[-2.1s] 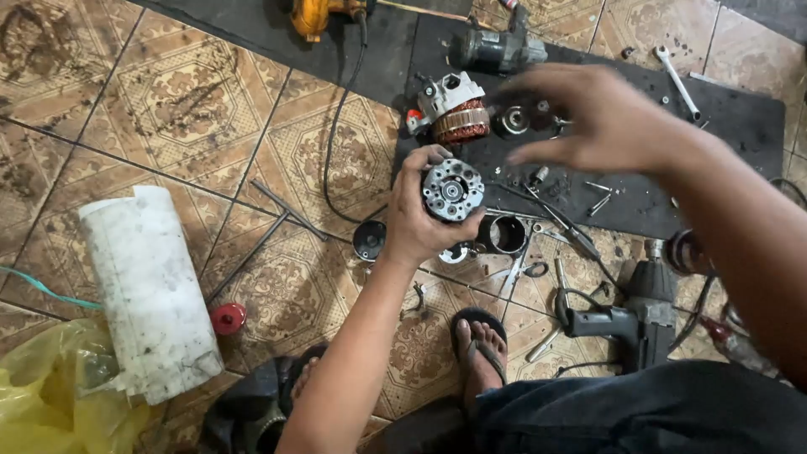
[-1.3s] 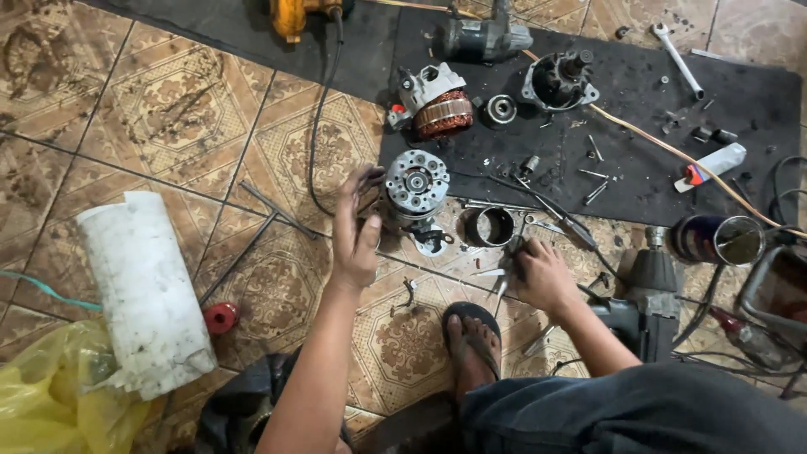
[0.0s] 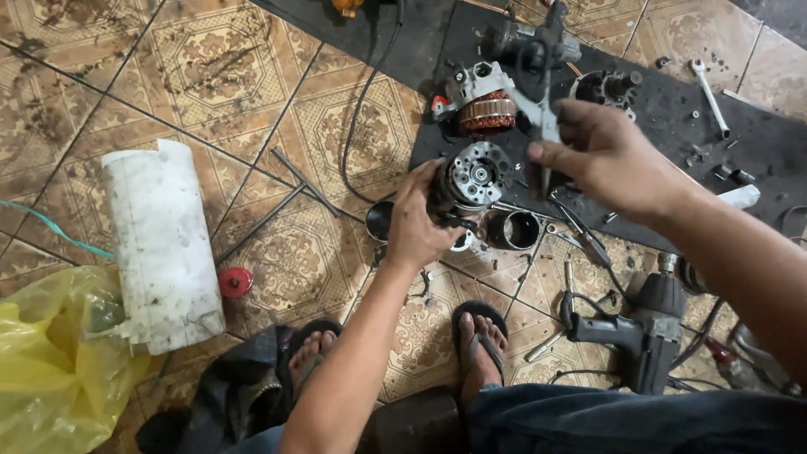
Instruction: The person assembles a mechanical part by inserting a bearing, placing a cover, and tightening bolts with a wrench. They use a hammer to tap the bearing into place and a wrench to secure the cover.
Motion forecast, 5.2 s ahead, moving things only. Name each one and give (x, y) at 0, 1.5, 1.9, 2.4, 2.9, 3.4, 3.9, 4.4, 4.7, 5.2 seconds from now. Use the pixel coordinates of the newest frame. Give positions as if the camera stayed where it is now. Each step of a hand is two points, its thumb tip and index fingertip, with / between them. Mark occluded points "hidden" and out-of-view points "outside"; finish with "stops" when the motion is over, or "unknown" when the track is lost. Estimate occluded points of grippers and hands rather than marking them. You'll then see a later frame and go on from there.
black-handled scissors: (545, 111) (549, 132) (536, 126) (534, 125) (516, 128) (513, 136) (557, 158) (546, 196) (548, 193) (554, 187)
left hand: (471, 220)/(447, 165) (518, 208)/(479, 145) (516, 204)/(479, 149) (515, 202)/(482, 150) (513, 205)/(479, 154) (509, 202)/(479, 156) stops
right hand: (537, 153)/(530, 138) (519, 161)/(520, 164) (514, 161)/(517, 169) (511, 163)/(518, 172) (497, 168)/(511, 179) (498, 178)/(516, 184) (517, 188)/(519, 188) (509, 193)/(497, 220) (513, 192)/(500, 210) (515, 187)/(504, 205)

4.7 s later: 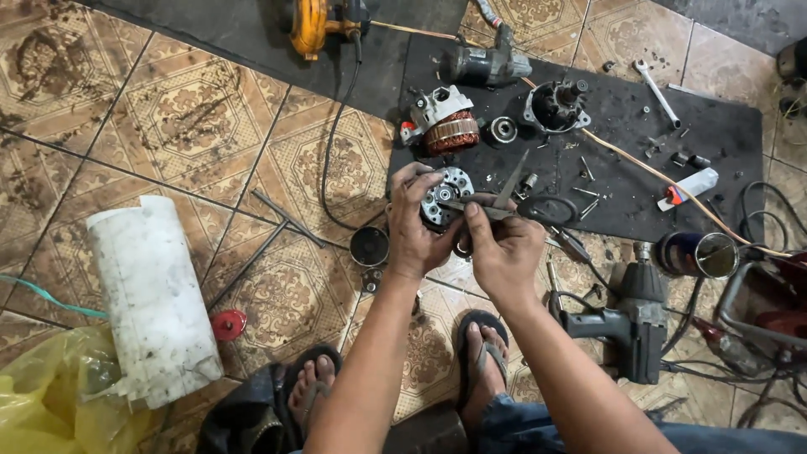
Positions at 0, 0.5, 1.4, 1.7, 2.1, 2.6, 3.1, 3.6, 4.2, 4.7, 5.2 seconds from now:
black-handled scissors: (502, 204) (507, 199) (515, 198) (505, 202) (492, 214) (498, 203) (500, 165) (506, 179) (501, 200) (566, 149) (570, 331)
left hand: (470, 210)/(443, 175) (472, 210)/(442, 175) (471, 204)/(432, 183) (469, 200)/(430, 180) (468, 207)/(440, 166) (471, 209)/(439, 171) (472, 213)/(418, 171) (470, 212)/(428, 175) (471, 214)/(438, 172) (466, 208)/(425, 177) (477, 218)/(430, 184)
right hand: (474, 207)/(464, 225) (476, 201)/(468, 219) (475, 198)/(473, 193) (469, 198)/(472, 192) (466, 199)/(473, 199) (471, 200)/(476, 199) (467, 184)/(460, 177) (467, 190)/(462, 183) (465, 194)/(456, 194) (536, 174)/(531, 168) (556, 342)/(547, 342)

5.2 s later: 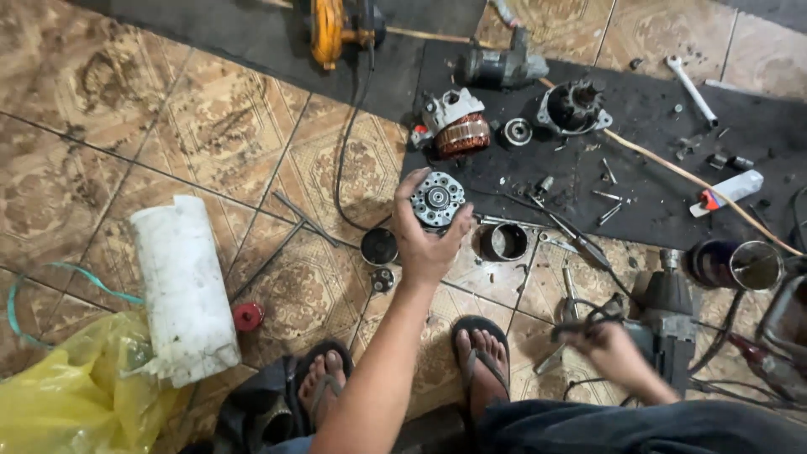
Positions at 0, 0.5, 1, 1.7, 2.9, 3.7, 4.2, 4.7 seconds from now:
starter motor assembly: (436, 203) (430, 205) (437, 201) (434, 198) (432, 198) (436, 199) (447, 188) (434, 119)
black-handled scissors: (583, 328) (534, 329) stops
left hand: (473, 207)/(425, 173) (444, 252)/(401, 186) (439, 237)/(405, 185) (450, 223)/(413, 174) (446, 235)/(406, 179) (458, 249)/(397, 182) (459, 260)/(400, 185) (466, 192)/(409, 141)
right hand: (568, 339)/(559, 338) (491, 264)/(504, 196) (434, 238)/(418, 164) (428, 237)/(417, 162) (427, 229)/(435, 140) (415, 232)/(424, 157) (430, 212)/(435, 184) (412, 131)/(415, 118)

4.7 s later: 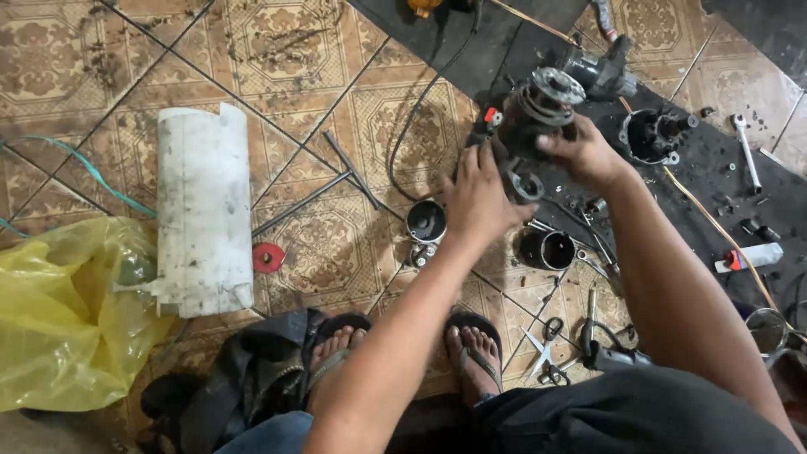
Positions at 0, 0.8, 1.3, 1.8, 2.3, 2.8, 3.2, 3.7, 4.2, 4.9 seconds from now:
starter motor assembly: (535, 129) (533, 142) (527, 144) (521, 158) (592, 174) (623, 194) (666, 218) (685, 208) (606, 209) (548, 227)
black metal cylinder sleeve: hidden hidden hidden (494, 292) (494, 292) (494, 292) (502, 279) (494, 246) (479, 222) hidden
left hand: (538, 211)/(490, 142) (520, 221)/(478, 147) (520, 209)/(484, 149) (516, 229)/(481, 174) (553, 243)/(536, 213) (576, 254)/(552, 206) (561, 275)/(506, 241) (511, 283)/(484, 215) (515, 262)/(516, 205) (475, 275)/(465, 243)
right hand: (519, 137)/(521, 123) (513, 139)/(537, 95) (505, 137)/(524, 118) (507, 145)/(520, 137) (553, 169)/(555, 151) (550, 234)/(573, 188) (617, 233)/(634, 202) (628, 229)/(653, 199) (533, 236)/(561, 187) (519, 256)/(544, 183)

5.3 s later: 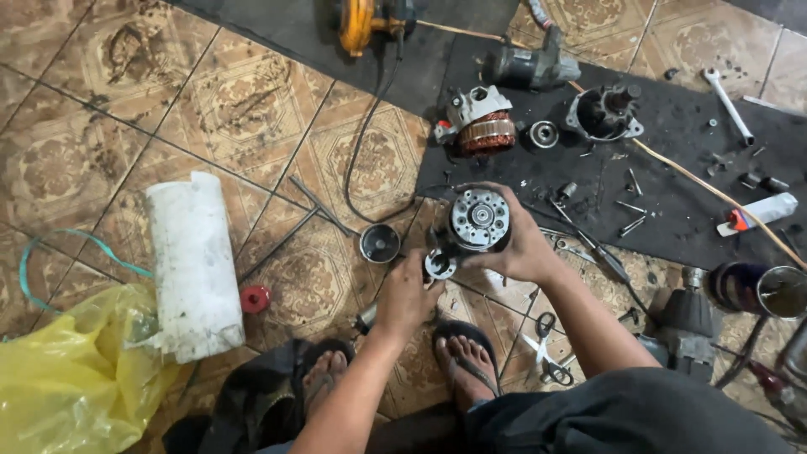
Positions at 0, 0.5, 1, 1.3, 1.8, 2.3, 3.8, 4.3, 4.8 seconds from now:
starter motor assembly: (472, 228) (470, 255) (470, 255) (470, 255) (470, 255) (451, 247) (466, 235) stops
round silver end cover: (380, 243) (381, 243) (438, 201) (476, 222) (500, 210) (472, 229) (487, 214) (476, 222) (475, 219)
left hand: (441, 282)/(429, 261) (391, 280)/(377, 222) (430, 239)/(426, 158) (426, 228)/(474, 194) (471, 205)/(491, 203) (435, 259)/(438, 206) (478, 256)/(447, 193) (484, 259)/(452, 203) (486, 252)/(454, 196)
right hand: (460, 270)/(475, 184) (533, 267)/(545, 156) (513, 238)/(501, 161) (549, 285)/(529, 150) (507, 272)/(490, 163) (487, 262)/(471, 202) (516, 244)/(465, 183) (503, 248)/(448, 198) (496, 260)/(458, 186)

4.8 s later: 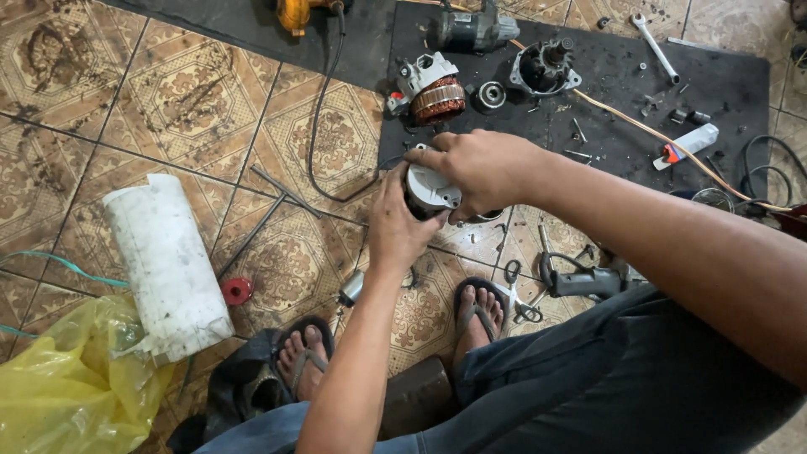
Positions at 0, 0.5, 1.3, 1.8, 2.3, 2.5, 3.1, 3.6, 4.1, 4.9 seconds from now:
starter motor assembly: (425, 202) (425, 202) (426, 202) (429, 202) (423, 201) (427, 195) (434, 184) (441, 172) (435, 174) (433, 169)
round silver end cover: (432, 183) (432, 183) (432, 189) (435, 184) (426, 205) (432, 205) (436, 194) (446, 183) (442, 181) (438, 183)
left hand: (449, 214)/(412, 164) (446, 215)/(411, 164) (439, 219)/(408, 170) (439, 218)/(407, 165) (447, 224)/(404, 176) (438, 227)/(409, 174) (435, 220)/(413, 173) (447, 223)/(420, 169) (455, 220)/(412, 162) (463, 216)/(413, 163)
right hand: (458, 220)/(412, 152) (455, 216)/(406, 155) (460, 210)/(402, 170) (451, 220)/(405, 137) (408, 158)/(422, 184) (421, 117)/(445, 160) (430, 223)/(427, 148) (431, 220)/(438, 136) (430, 218)/(434, 138) (425, 214)/(430, 145)

